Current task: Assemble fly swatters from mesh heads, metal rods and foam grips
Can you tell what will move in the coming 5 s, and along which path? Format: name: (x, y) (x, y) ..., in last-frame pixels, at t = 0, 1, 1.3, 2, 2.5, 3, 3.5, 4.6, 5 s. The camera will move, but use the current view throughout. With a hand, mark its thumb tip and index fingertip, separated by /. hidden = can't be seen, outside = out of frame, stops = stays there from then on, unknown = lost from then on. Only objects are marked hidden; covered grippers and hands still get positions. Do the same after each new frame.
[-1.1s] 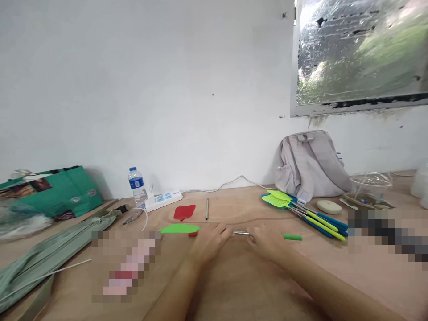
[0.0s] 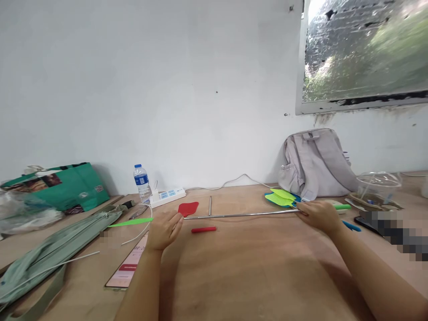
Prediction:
green fly swatter: (234, 215) (237, 213) (241, 205) (249, 212) (243, 210) (235, 216) (229, 216) (242, 217) (238, 224)
left hand: (181, 219)/(181, 222) (161, 217)/(165, 217) (160, 211)/(146, 201) (132, 211)/(133, 204) (130, 217)/(124, 211) (127, 222)/(112, 220) (116, 229)/(105, 225) unknown
right hand: (297, 209)/(304, 214) (315, 208)/(328, 212) (313, 208)/(323, 213) (317, 204)/(330, 211) (317, 204)/(326, 209) (317, 212)/(325, 212) (335, 196)/(339, 200) (339, 207)/(343, 217) (300, 220)/(306, 230)

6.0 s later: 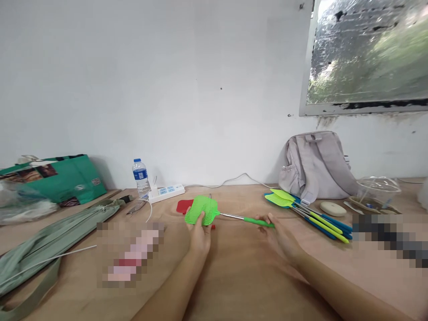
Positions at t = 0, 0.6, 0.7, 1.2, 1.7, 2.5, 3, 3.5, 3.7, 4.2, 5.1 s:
green fly swatter: (231, 217) (261, 202) (273, 196) (277, 213) (292, 216) stops
red foam grip: (213, 227) (213, 227) (213, 227) (213, 227) (213, 227) (202, 223) (212, 224) (216, 228) (217, 228) (219, 222) (237, 235)
telescopic metal rod: (210, 196) (210, 196) (210, 196) (210, 196) (210, 196) (208, 202) (234, 220) (237, 229) (235, 228) (236, 220) (244, 230)
left hand: (205, 212)/(190, 205) (204, 209)/(203, 199) (203, 212)/(201, 200) (197, 218)/(200, 215) (198, 224)/(204, 217) (205, 230)/(213, 224) (212, 232)/(217, 227) (213, 233)/(220, 226) (214, 233)/(220, 227) (219, 225)/(222, 220) (235, 239)/(240, 237)
right hand: (268, 217)/(268, 227) (288, 218)/(285, 219) (291, 214)/(288, 214) (299, 228)/(293, 230) (270, 232)/(266, 233) (216, 218)/(208, 220) (238, 240)/(227, 242) (241, 228)/(239, 229) (240, 227)/(239, 228) (241, 220)/(237, 223) (241, 239)/(236, 231)

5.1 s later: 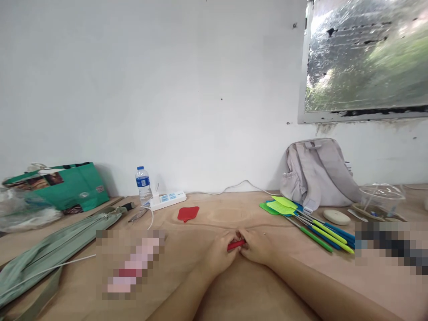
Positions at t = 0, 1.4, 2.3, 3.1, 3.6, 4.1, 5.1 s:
red foam grip: (236, 244) (244, 249) (236, 260) (255, 241) (256, 230) stops
telescopic metal rod: (243, 239) (248, 242) (240, 237) (246, 224) (242, 227) (242, 226) (238, 230)
red mesh swatter head: (188, 213) (188, 213) (188, 213) (216, 224) (217, 225) (217, 225) (213, 227)
left hand: (236, 248)/(242, 246) (240, 254)/(244, 252) (188, 229)/(187, 216) (208, 236)/(214, 230) (209, 236)/(214, 231) (209, 236)/(214, 231) (209, 231)/(209, 222)
right hand: (242, 248)/(237, 240) (246, 248)/(246, 252) (245, 239)/(239, 237) (253, 238)/(247, 229) (254, 233)/(251, 231) (253, 232)/(248, 230) (250, 234)/(244, 232)

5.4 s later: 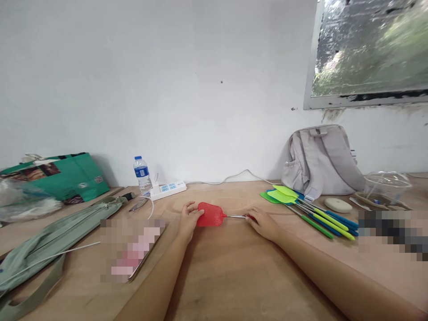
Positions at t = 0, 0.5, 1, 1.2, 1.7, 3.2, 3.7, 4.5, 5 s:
red foam grip: (254, 219) (256, 222) (265, 229) (265, 228) (263, 228) hidden (287, 217) (311, 221) (329, 225)
telescopic metal rod: (237, 217) (241, 219) (240, 226) (239, 224) (239, 223) (241, 226) (234, 218) (242, 216) (236, 217)
red mesh swatter head: (211, 215) (213, 219) (213, 221) (212, 218) (206, 214) (177, 222) (162, 220) (145, 220) (147, 209)
left hand: (203, 209)/(197, 202) (216, 222)/(217, 223) (219, 226)/(218, 223) (218, 223)/(215, 218) (227, 223)/(236, 216) (238, 230)/(236, 229) (220, 222)/(217, 225) (200, 220)/(199, 224) (209, 217)/(205, 219)
right hand: (248, 218)/(242, 217) (247, 224)/(243, 221) (242, 226)/(240, 230) (241, 226)/(239, 228) (239, 226)/(236, 224) unknown

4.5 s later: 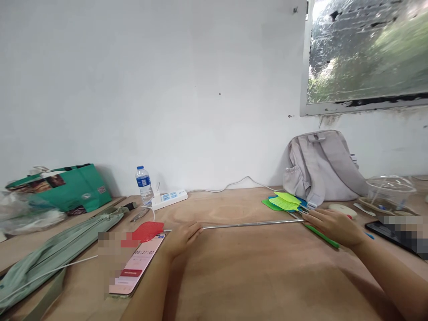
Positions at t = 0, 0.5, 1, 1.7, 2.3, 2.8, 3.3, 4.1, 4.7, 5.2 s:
red foam grip: (314, 230) (333, 234) (321, 249) (321, 231) (327, 227) (322, 229) (326, 226) (329, 223) (307, 219) (328, 215)
telescopic metal rod: (244, 226) (238, 226) (232, 238) (229, 230) (229, 230) (222, 229) (222, 229) (224, 227) (213, 220) (234, 204)
red mesh swatter head: (146, 232) (148, 221) (122, 225) (107, 229) (110, 234) (104, 231) (106, 232) (110, 232) (112, 223) (138, 195)
left hand: (201, 230)/(201, 235) (210, 227)/(207, 229) (243, 247)/(240, 242) (219, 232)/(226, 230) (215, 232)/(224, 229) (212, 233)/(220, 228) (210, 234)/(219, 227) (203, 231)/(212, 225) (200, 222)/(204, 219) unknown
right hand: (308, 222)/(303, 221) (275, 232)/(275, 233) (259, 246)/(262, 251) (271, 234)/(269, 236) (276, 231)/(275, 233) (277, 234)/(269, 232) (280, 232)/(273, 230) (285, 229)/(277, 228) (295, 213)/(305, 223) (315, 212)/(325, 220)

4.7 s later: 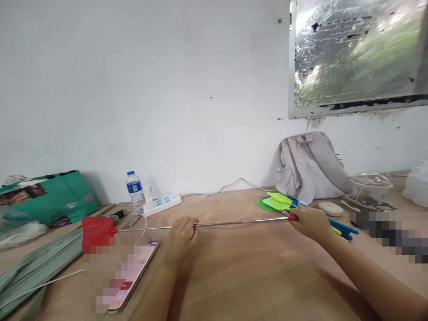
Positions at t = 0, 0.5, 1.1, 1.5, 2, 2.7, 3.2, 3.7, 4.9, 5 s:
red foam grip: (298, 218) (317, 213) (327, 215) (314, 216) (293, 222) (271, 244) (267, 252) (266, 250) (307, 227) (307, 225)
telescopic metal rod: (207, 225) (228, 207) (235, 220) (238, 220) (236, 223) (231, 235) (231, 240) (233, 238) (293, 217) (293, 216)
red mesh swatter head: (98, 234) (128, 202) (128, 228) (152, 226) (165, 226) (179, 226) (179, 226) (185, 221) (271, 203) (270, 203)
right hand: (287, 213)/(296, 222) (305, 211)/(315, 218) (311, 214)/(325, 221) (297, 220)/(311, 224) (282, 224)/(292, 230) (262, 248)/(270, 253) (261, 256)/(267, 263) (264, 255)/(265, 262) (311, 228)/(301, 226) (312, 230)/(300, 228)

